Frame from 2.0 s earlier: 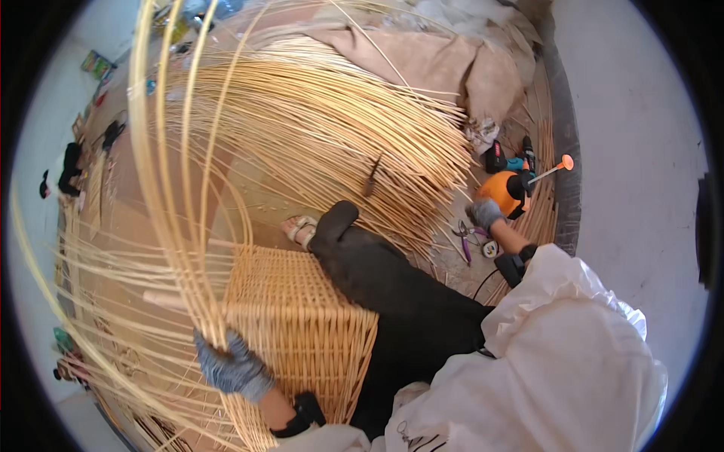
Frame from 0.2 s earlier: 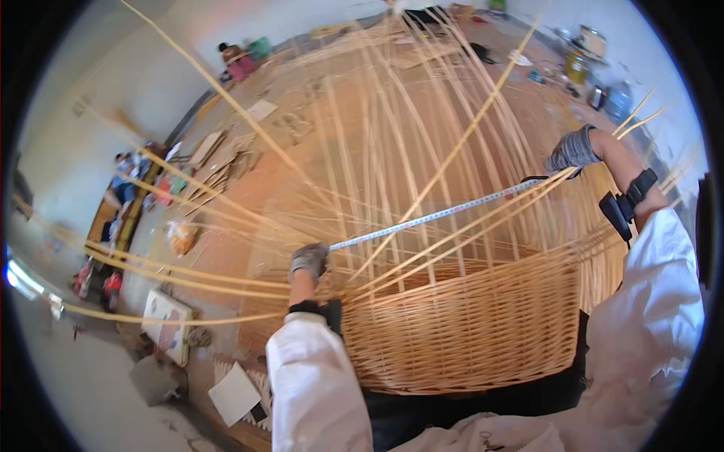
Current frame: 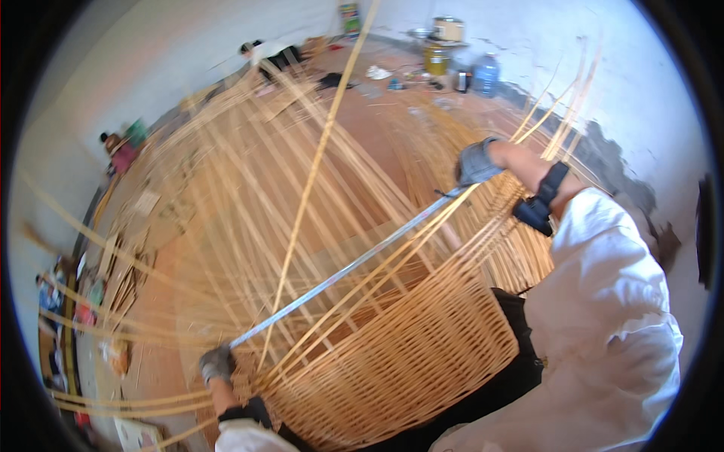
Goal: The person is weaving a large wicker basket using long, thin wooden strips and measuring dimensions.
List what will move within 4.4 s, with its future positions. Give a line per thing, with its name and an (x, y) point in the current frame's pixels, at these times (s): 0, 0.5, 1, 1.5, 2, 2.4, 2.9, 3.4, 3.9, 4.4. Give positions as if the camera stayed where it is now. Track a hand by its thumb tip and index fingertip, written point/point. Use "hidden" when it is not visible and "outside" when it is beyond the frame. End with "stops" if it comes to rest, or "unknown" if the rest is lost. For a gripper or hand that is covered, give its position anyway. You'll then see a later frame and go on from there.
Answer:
wicker basket: (390, 356) (390, 356) (390, 356) (390, 356) (424, 340) (439, 334) (437, 304) (421, 325) (416, 335) (408, 341)
tape measure: (343, 272) (346, 272) (345, 270) (311, 286) hidden hidden hidden hidden hidden hidden
left hand: (226, 351)/(225, 358) (221, 338)/(224, 347) (204, 334)/(219, 351) (229, 341)/(237, 336) (452, 226)/(438, 237) (524, 223)/(497, 240) (279, 272)/(292, 249) (329, 369)/(302, 351) (443, 323)/(407, 307) (466, 296)/(438, 266)
right hand: (466, 186)/(466, 182) (465, 193)/(472, 191) (469, 192)/(479, 192) (522, 229)/(519, 211) (555, 413)/(555, 409) (523, 339)/(525, 317) (545, 257)/(536, 240) (491, 310)/(505, 277) (514, 253)/(516, 223) (492, 258)/(487, 236)

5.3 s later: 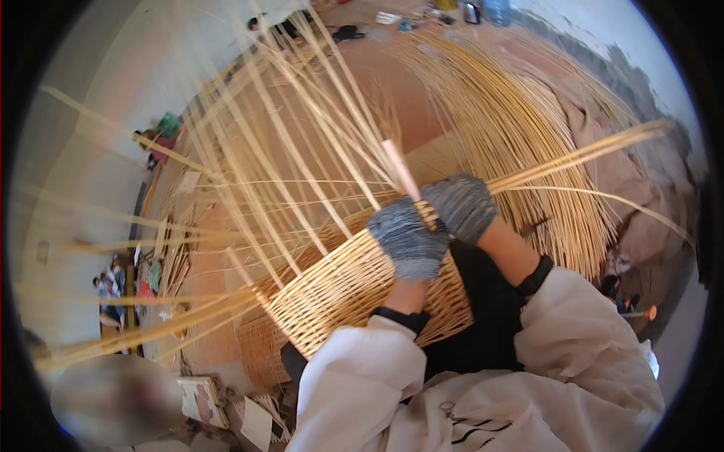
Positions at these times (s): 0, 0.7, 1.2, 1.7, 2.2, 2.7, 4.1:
wicker basket: (362, 288) (325, 341) (309, 349) (332, 318) (335, 310) (340, 307) (358, 295)
left hand: (448, 215)/(426, 210) (301, 289)/(291, 282) (302, 285)/(293, 279) (286, 239)/(287, 227) (299, 280)/(299, 276) (286, 279)/(286, 289) (318, 241)/(316, 247)
right hand: (436, 204)/(436, 200) (250, 316)/(246, 306) (260, 320)/(275, 316) (293, 222)/(299, 242) (287, 245)/(286, 242) (311, 210)/(309, 216) (296, 152)/(303, 134)

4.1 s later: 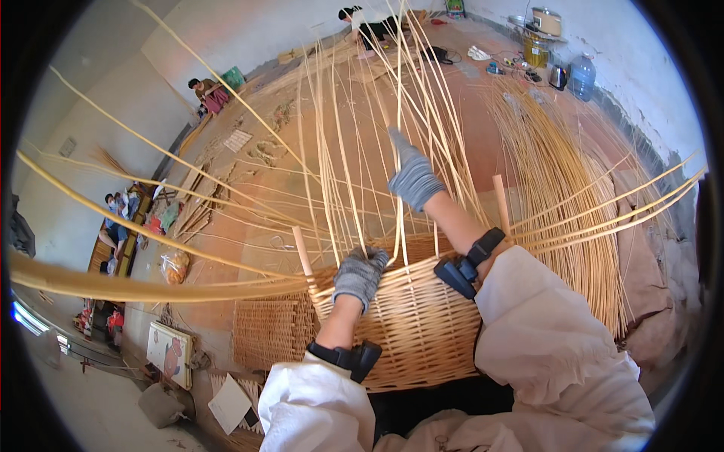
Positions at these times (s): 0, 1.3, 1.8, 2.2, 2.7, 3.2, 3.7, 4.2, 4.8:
wicker basket: (413, 316) (427, 314) (455, 313) (408, 323) (389, 336) (374, 325) (401, 328) (405, 325) (412, 318)
left hand: (385, 250)/(377, 255) (451, 234)/(430, 240) (468, 224)/(428, 227) (432, 285)/(402, 258) (353, 298)/(332, 285) (353, 301)/(338, 288) (361, 295)/(338, 284) (356, 279)/(343, 272) (367, 253)/(352, 259)
right hand: (392, 155)/(401, 140) (441, 150)/(445, 139) (524, 179)/(527, 158) (564, 209)/(569, 203) (371, 234)/(374, 235) (373, 198)/(377, 210) (396, 211)/(398, 226) (403, 234)/(404, 246) (369, 179)/(362, 158)

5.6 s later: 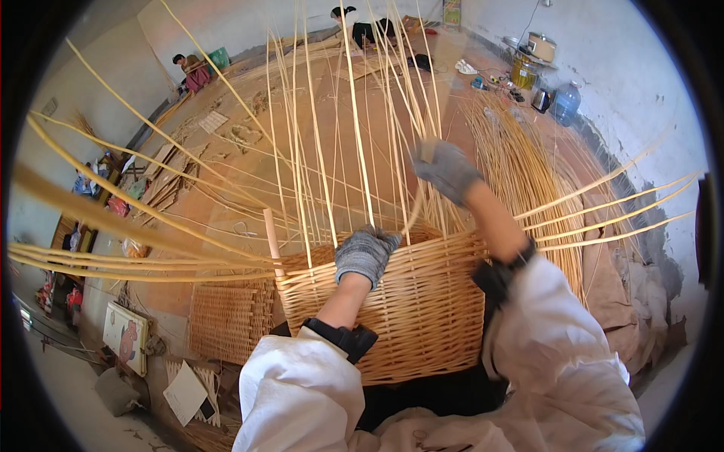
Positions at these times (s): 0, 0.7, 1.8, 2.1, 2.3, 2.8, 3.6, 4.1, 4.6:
wicker basket: (396, 305) (429, 294) (423, 304) (422, 302) (395, 292) (417, 292) (378, 312) (363, 328) (353, 327)
left hand: (412, 235)/(394, 235) (446, 205)/(415, 196) (487, 246)/(468, 216) (482, 220)/(465, 219) (559, 258)/(540, 241) (408, 225)/(401, 227) (315, 275)/(297, 264) (340, 256)/(318, 240) (286, 204)/(311, 213)
right hand: (429, 161)/(428, 151) (546, 188)/(545, 190) (556, 219)/(547, 222) (569, 232)/(552, 239) (545, 209)/(534, 180) (474, 233)/(482, 227) (348, 257)/(353, 245) (262, 249)/(280, 248) (292, 278)/(293, 279)

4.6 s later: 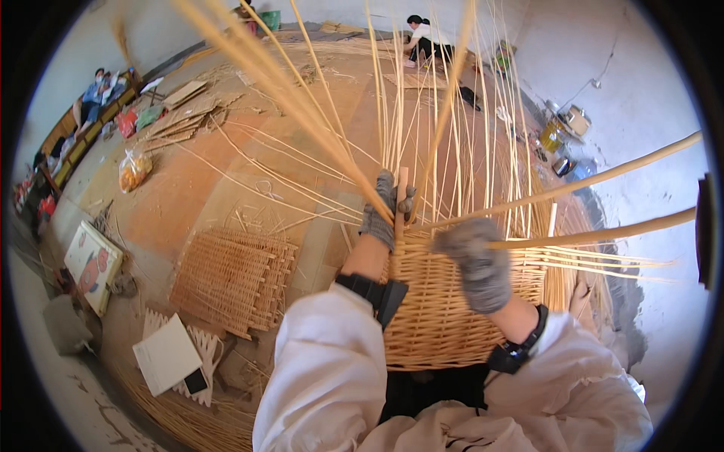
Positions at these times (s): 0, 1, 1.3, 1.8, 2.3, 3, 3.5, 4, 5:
wicker basket: (452, 299) (454, 294) (443, 293) (478, 284) (461, 286) (456, 292) (452, 286) (482, 287) (482, 289)
left hand: (385, 169)/(407, 187) (416, 229)/(398, 224) (412, 228)/(395, 225) (421, 245)/(359, 239) (418, 205)/(409, 200) (441, 230)/(418, 234) (458, 207)/(419, 214) (502, 232)/(478, 233) (419, 190)/(368, 159)
right hand: (463, 229)/(451, 233) (429, 149)/(427, 127) (456, 140)/(456, 140) (508, 205)/(505, 213) (465, 211)/(466, 213) (493, 171)/(496, 166) (525, 208)/(529, 192) (526, 187)/(528, 181) (442, 219)/(434, 211)

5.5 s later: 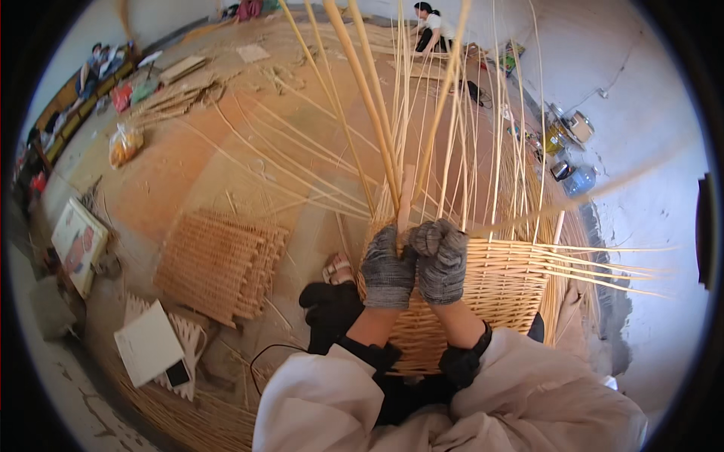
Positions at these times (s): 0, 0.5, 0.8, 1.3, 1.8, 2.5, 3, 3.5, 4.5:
wicker basket: (464, 294) (431, 312) (425, 287) (445, 277) (443, 288) (434, 277) (457, 280) (446, 297) (445, 299)
left hand: (414, 240)/(397, 225) (394, 232)/(389, 235) (371, 225)/(379, 236) (388, 220)/(375, 225) (399, 239)/(359, 215) (398, 240)/(370, 234) (394, 218)/(376, 219) (383, 212)/(376, 205) (421, 234)/(396, 232)
right hand: (449, 223)/(431, 239) (287, 258)/(301, 250) (259, 125)/(252, 128) (396, 160)/(389, 155) (393, 155)/(385, 149) (401, 140)/(394, 132) (485, 187)/(472, 205) (480, 212)/(476, 225) (488, 211)/(485, 216)

